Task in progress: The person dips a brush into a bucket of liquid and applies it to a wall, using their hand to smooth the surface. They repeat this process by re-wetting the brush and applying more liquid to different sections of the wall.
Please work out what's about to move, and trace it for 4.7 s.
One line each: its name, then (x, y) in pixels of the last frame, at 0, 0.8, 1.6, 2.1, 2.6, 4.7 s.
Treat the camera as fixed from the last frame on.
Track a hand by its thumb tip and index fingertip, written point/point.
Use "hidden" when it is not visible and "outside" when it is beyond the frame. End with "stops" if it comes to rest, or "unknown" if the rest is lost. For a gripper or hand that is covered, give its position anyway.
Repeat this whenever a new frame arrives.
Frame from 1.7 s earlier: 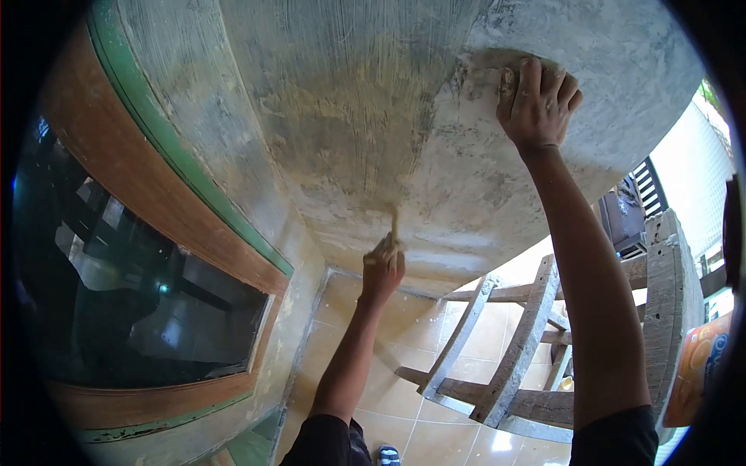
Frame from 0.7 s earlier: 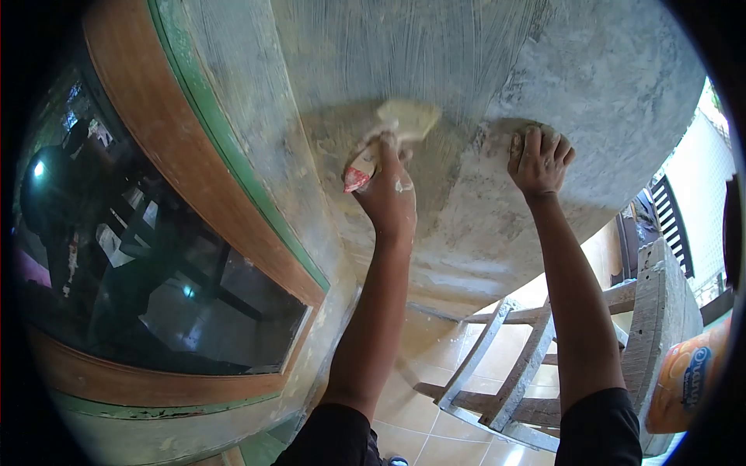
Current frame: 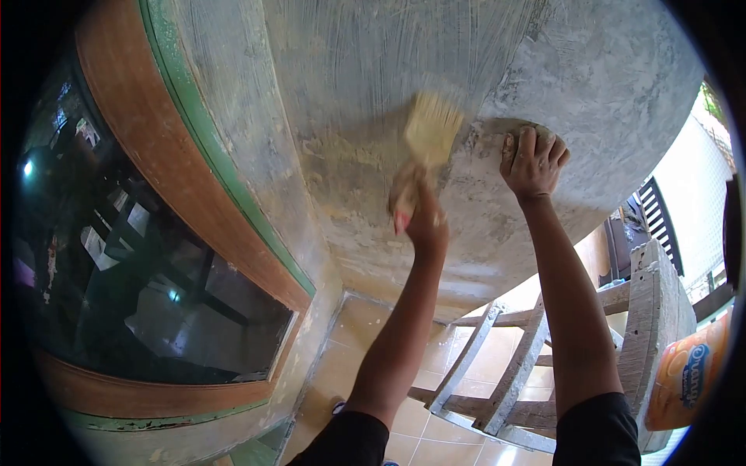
wide paint brush with wooden handle: (424, 151) (366, 255) (356, 258) (365, 238) (335, 223) (320, 217)
left hand: (420, 190)/(413, 175) (359, 265)/(359, 262) (352, 265)/(350, 263) (358, 252)/(356, 247) (330, 230)/(329, 226) (325, 225)/(323, 224)
right hand: (511, 138)/(523, 133) (512, 138)/(530, 126) (510, 136)/(527, 125) (509, 136)/(524, 128) (510, 138)/(525, 127) (512, 137)/(534, 121)

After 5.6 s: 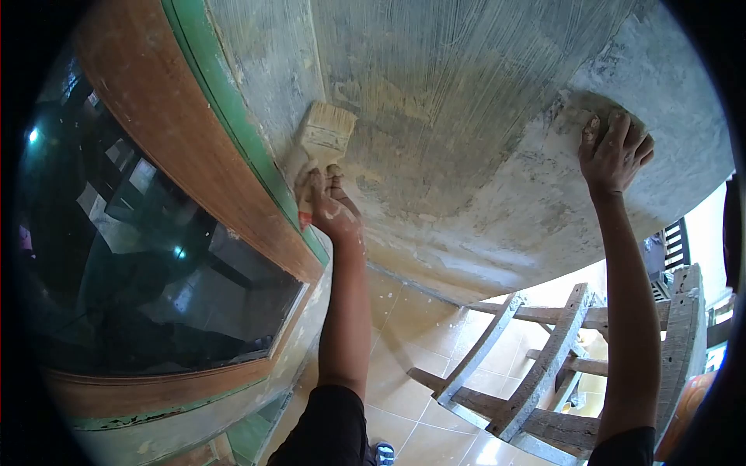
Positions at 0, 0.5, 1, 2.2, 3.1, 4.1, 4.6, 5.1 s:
wide paint brush with wooden handle: (323, 147) (342, 204) (348, 215) (410, 172) (416, 264) (623, 400) hidden hidden
tall wooden step stool: (571, 367) (571, 367) (571, 367) (571, 367) (571, 367) (571, 367) (622, 399) (633, 399)
left hand: (312, 171)/(312, 168) (337, 206)/(334, 206) (345, 223)/(341, 224) (402, 196)/(396, 188) (411, 275)/(397, 268) (651, 374)/(628, 378) (674, 343)/(661, 351) (682, 311)/(671, 318)

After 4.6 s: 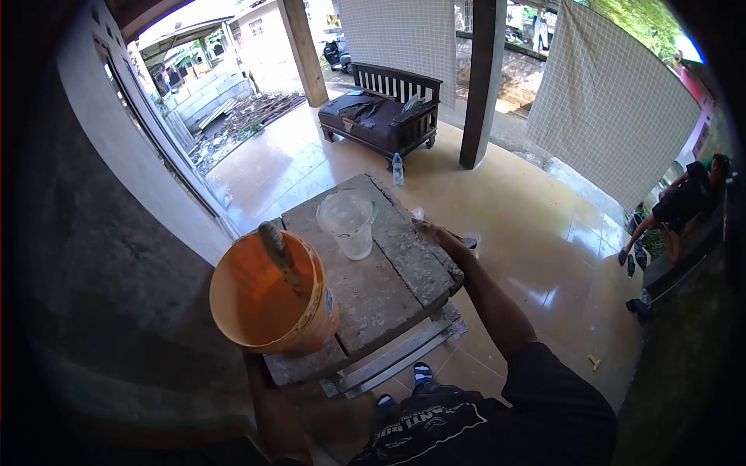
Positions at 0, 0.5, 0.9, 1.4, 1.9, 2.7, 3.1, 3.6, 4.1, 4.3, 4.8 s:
wide paint brush with wooden handle: hidden hidden hidden hidden (260, 126) (353, 163) (352, 171) (393, 156) (419, 209) (409, 211) (419, 212)
tall wooden step stool: (373, 285) (381, 278) (414, 270) (432, 283) (471, 232) stops
left hand: (249, 314)/(257, 319) (260, 272)/(266, 280) (295, 229)/(298, 238) (323, 178)/(323, 190) (268, 118)/(273, 80) (253, 179)/(257, 173) (246, 188)/(251, 182) (227, 207)/(234, 198) (218, 228)/(226, 216) (226, 240)/(233, 224) (308, 287)/(307, 259)
right hand: (419, 225)/(409, 220) (441, 224)/(434, 223) (491, 234)/(484, 230) (507, 253)/(500, 251) (280, 174)/(284, 127) (347, 171)/(359, 172) (347, 179)/(357, 181) (412, 143)/(417, 144) (434, 241)/(448, 229) (425, 248)/(442, 237) (451, 239)/(443, 237)

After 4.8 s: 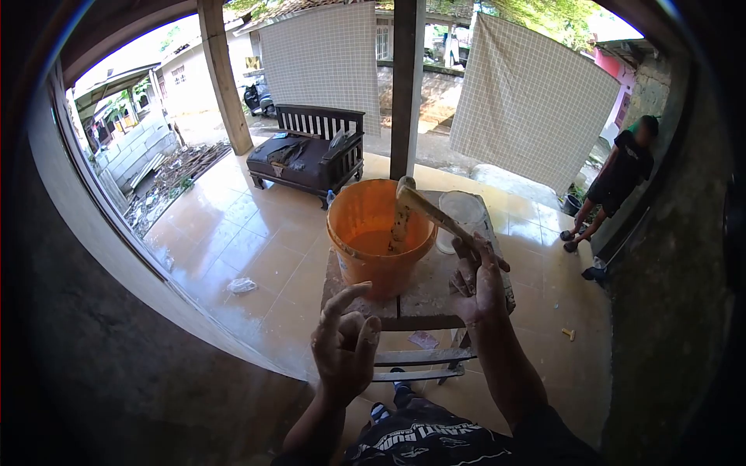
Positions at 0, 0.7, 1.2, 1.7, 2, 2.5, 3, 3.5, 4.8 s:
wide paint brush with wooden handle: (443, 221) (376, 293) outside outside outside outside outside outside outside
left hand: (369, 317)/(360, 288) (392, 322)/(410, 320) outside outside outside outside outside outside outside
right hand: (478, 237)/(470, 238) (429, 314)/(423, 322) (337, 453)/(354, 462) (202, 431)/(210, 428) (179, 400)/(178, 397) (181, 391)/(177, 385) (182, 387)/(177, 381) (182, 387)/(177, 379) (184, 394)/(179, 385)

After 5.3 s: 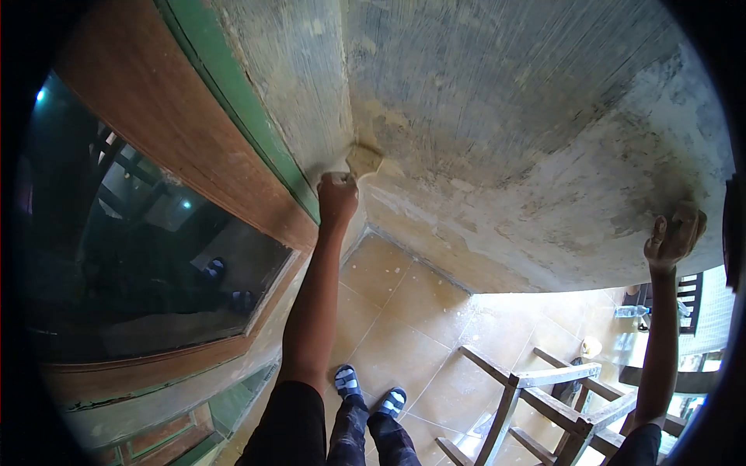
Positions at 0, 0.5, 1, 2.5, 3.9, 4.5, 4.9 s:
wide paint brush with wooden handle: (360, 164) (401, 220) (441, 180) (464, 216) (454, 203) (454, 211) (536, 154)
left hand: (345, 181)/(341, 186) (394, 233)/(394, 235) (426, 211)/(428, 226) (455, 246)/(459, 227) (446, 227)/(451, 232) (448, 222)/(447, 236) (517, 196)/(519, 211)

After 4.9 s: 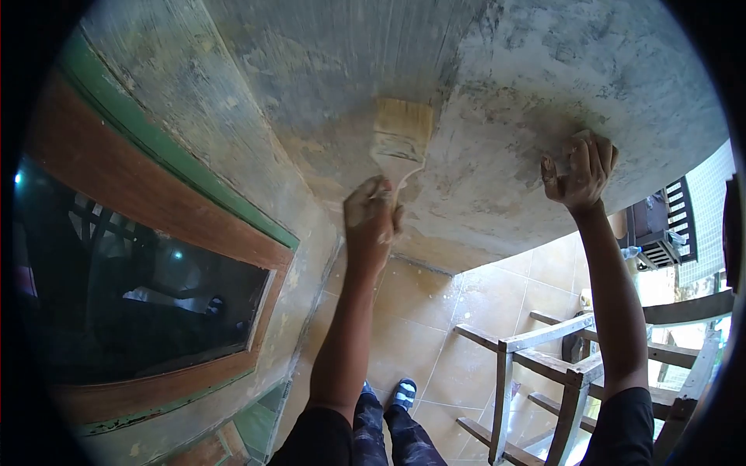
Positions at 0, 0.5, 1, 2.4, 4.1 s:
wide paint brush with wooden handle: (397, 149) (383, 210) (386, 209) (341, 194) (360, 221)
left hand: (387, 187)/(396, 197) (379, 221)/(383, 233) (378, 229)/(382, 234) (335, 212)/(341, 222) (366, 240)/(359, 241)

